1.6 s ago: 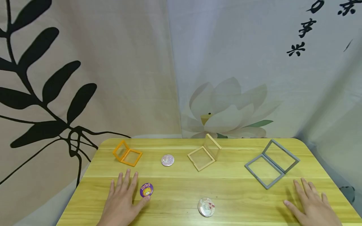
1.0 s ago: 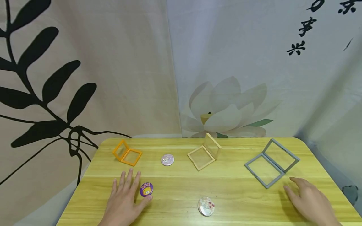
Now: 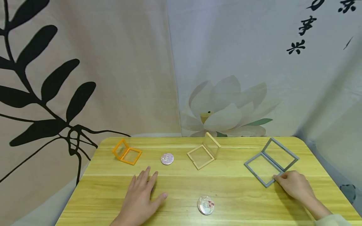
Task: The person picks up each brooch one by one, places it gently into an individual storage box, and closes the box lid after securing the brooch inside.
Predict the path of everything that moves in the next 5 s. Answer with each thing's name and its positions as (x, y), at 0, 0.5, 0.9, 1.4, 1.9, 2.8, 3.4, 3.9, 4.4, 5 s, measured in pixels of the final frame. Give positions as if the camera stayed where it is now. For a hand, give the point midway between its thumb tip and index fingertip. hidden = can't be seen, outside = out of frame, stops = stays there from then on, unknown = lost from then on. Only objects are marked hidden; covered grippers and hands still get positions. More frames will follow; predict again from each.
gray hinged display box: (271, 163) (271, 163) (271, 162) (271, 163) (269, 164) (263, 168) (260, 169) (258, 172) (255, 174) (250, 178)
large white patterned round brooch: (206, 205) (206, 205) (206, 205) (206, 205) (206, 205) (206, 205) (206, 205) (206, 205) (211, 200) (217, 193)
left hand: (159, 183) (169, 184) (182, 189) (194, 193) (201, 197) (205, 207) (202, 209) (200, 211) (207, 204) (214, 194)
right hand: (271, 178) (271, 178) (271, 178) (271, 179) (270, 179) (266, 181) (265, 182) (262, 183) (260, 186) (255, 189)

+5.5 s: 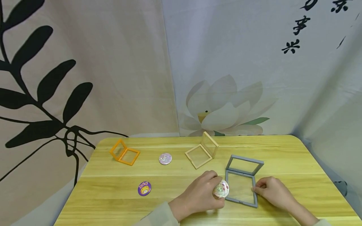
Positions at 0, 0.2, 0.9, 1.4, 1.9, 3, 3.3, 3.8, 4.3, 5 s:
gray hinged display box: (243, 181) (242, 182) (237, 188) (237, 190) (237, 190) (237, 190) (237, 190) (237, 190) (237, 192) (237, 196)
large white patterned round brooch: (221, 189) (225, 188) (234, 192) (236, 194) stops
left hand: (218, 189) (222, 188) (231, 193) (232, 194) (231, 198) (227, 182) (223, 167) (224, 166) (223, 170) (223, 180)
right hand: (250, 190) (248, 191) (243, 194) (244, 196) (244, 195) (243, 196) (243, 196) (243, 195) (253, 173) (253, 179)

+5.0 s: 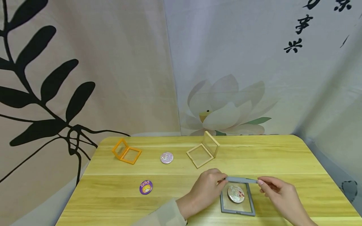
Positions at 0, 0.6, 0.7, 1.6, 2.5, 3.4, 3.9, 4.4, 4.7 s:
left hand: (224, 179) (227, 192) (227, 194) (228, 211) (224, 214) unknown
right hand: (254, 179) (256, 191) (256, 192) (256, 203) (254, 208) stops

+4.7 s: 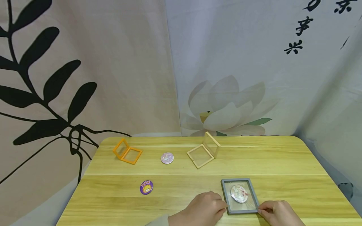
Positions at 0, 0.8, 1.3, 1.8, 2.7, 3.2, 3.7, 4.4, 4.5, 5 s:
left hand: (222, 209) (173, 174) (165, 162) stops
right hand: (253, 210) (253, 210) (253, 210) (253, 210) (227, 174) (213, 167) (204, 164) (203, 167) stops

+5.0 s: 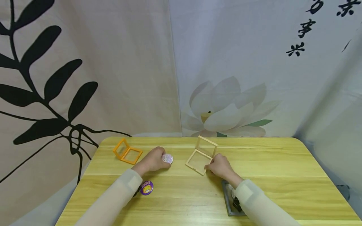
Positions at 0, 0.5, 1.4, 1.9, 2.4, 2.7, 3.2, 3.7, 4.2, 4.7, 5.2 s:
cream hinged display box: (202, 156) (200, 158) (198, 161) (198, 163) (198, 165) stops
pale lilac round brooch: (167, 159) (168, 155) (179, 156) (188, 163) (194, 168) (195, 170) (196, 172) stops
left hand: (165, 162) (166, 156) (178, 158) (186, 164) (192, 169) (193, 171) (193, 173) (194, 174) (194, 175) (193, 173) (183, 154)
right hand: (204, 170) (205, 171) (204, 172) (204, 172) (204, 175) stops

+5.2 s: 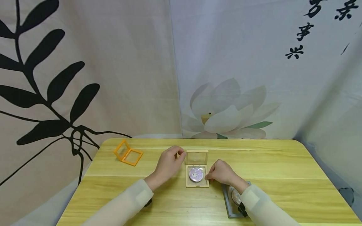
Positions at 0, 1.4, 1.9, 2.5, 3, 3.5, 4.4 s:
left hand: (183, 155) (185, 159) (184, 163) (185, 171) (186, 178) (187, 183) (188, 185)
right hand: (204, 179) (207, 162) (204, 162) (203, 171) (204, 178) (204, 182) (204, 185)

